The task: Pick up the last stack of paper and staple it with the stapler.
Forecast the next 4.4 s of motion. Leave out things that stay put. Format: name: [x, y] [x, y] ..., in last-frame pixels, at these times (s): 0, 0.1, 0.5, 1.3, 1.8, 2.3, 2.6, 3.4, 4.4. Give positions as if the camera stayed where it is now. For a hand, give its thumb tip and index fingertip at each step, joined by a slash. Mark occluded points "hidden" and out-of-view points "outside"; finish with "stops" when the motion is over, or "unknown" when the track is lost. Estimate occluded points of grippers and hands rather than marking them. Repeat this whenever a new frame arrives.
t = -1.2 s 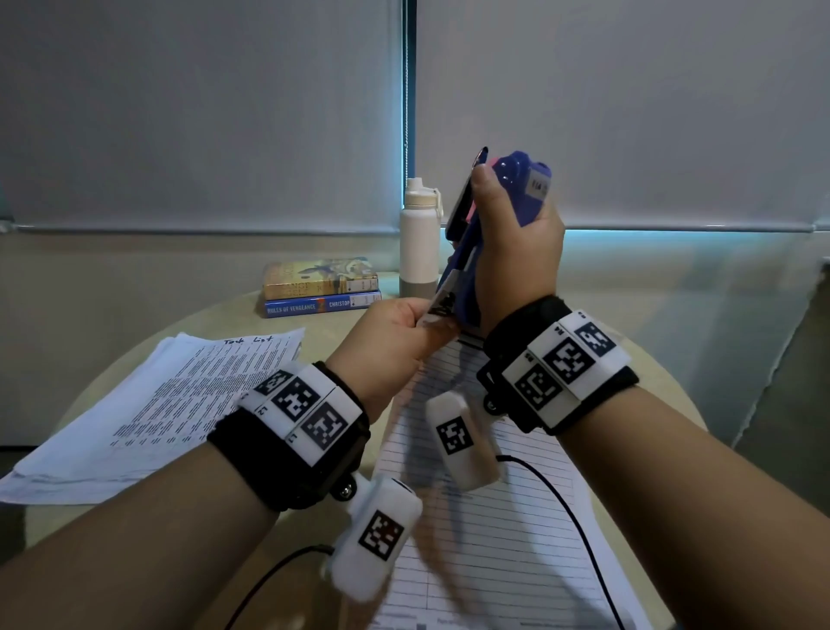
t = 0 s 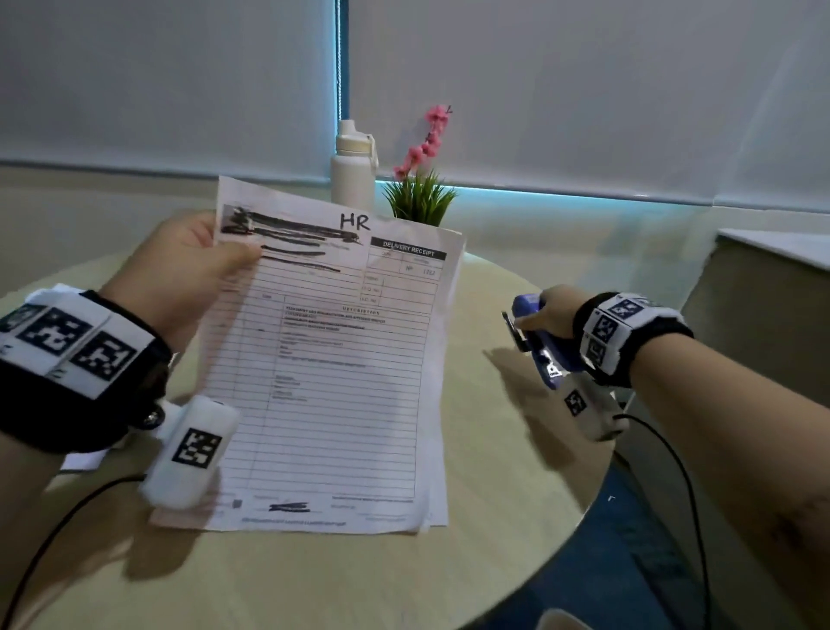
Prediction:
blue stapler: [545, 344] [542, 358] [515, 358] stops
delivery receipt papers marked HR: [324, 370] [326, 369] [339, 370] [406, 341] [452, 342] [389, 301] [397, 279] [361, 272] [359, 279]
task list paper stack: [52, 296] [52, 296] [52, 296] [52, 296] [8, 346] [221, 273] [276, 299] hidden hidden
left hand: [260, 250]/[280, 241] [261, 260]/[284, 248] [259, 267]/[283, 245] [18, 334]/outside [39, 367]/outside [261, 296]/[258, 261] [307, 293]/[315, 251] [274, 224]/[250, 189] [266, 246]/[272, 233]
right hand: [513, 322]/[538, 329] [512, 345]/[544, 350] [498, 266]/[504, 272] [444, 350]/[453, 336] [501, 351]/[492, 335] [450, 308]/[437, 291] [458, 292]/[450, 287] [416, 239]/[425, 212] [413, 315]/[402, 281]

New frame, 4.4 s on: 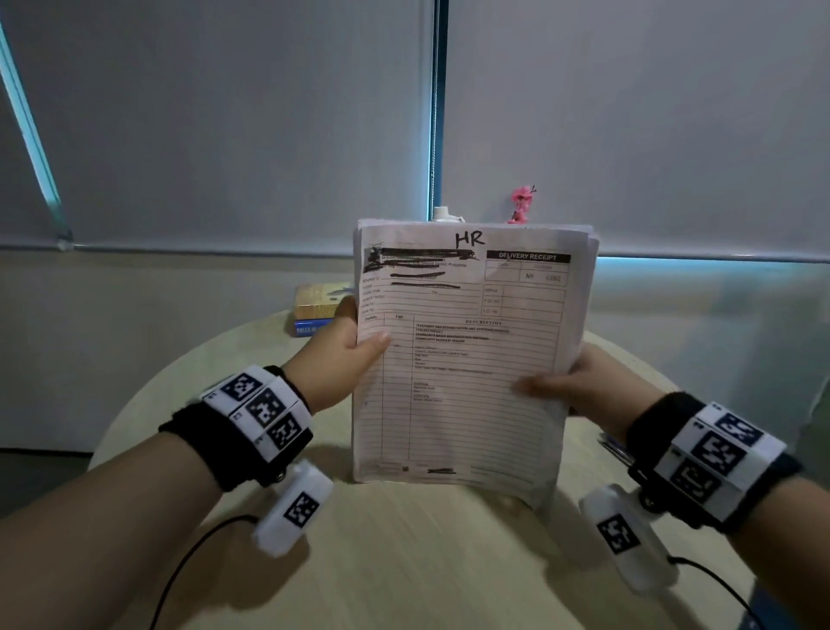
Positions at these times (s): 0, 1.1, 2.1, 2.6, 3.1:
blue stapler: [617, 451] hidden hidden [641, 454] [569, 423]
delivery receipt papers marked HR: [467, 357] [435, 443] [448, 418] stops
left hand: [391, 330]/[394, 317] [354, 448]/[362, 435] [365, 441]/[369, 400] [369, 449]/[377, 414] unknown
right hand: [518, 394]/[506, 360] [545, 483]/[522, 436] [551, 446]/[545, 419] [656, 449]/[630, 419] [576, 423]/[573, 413]

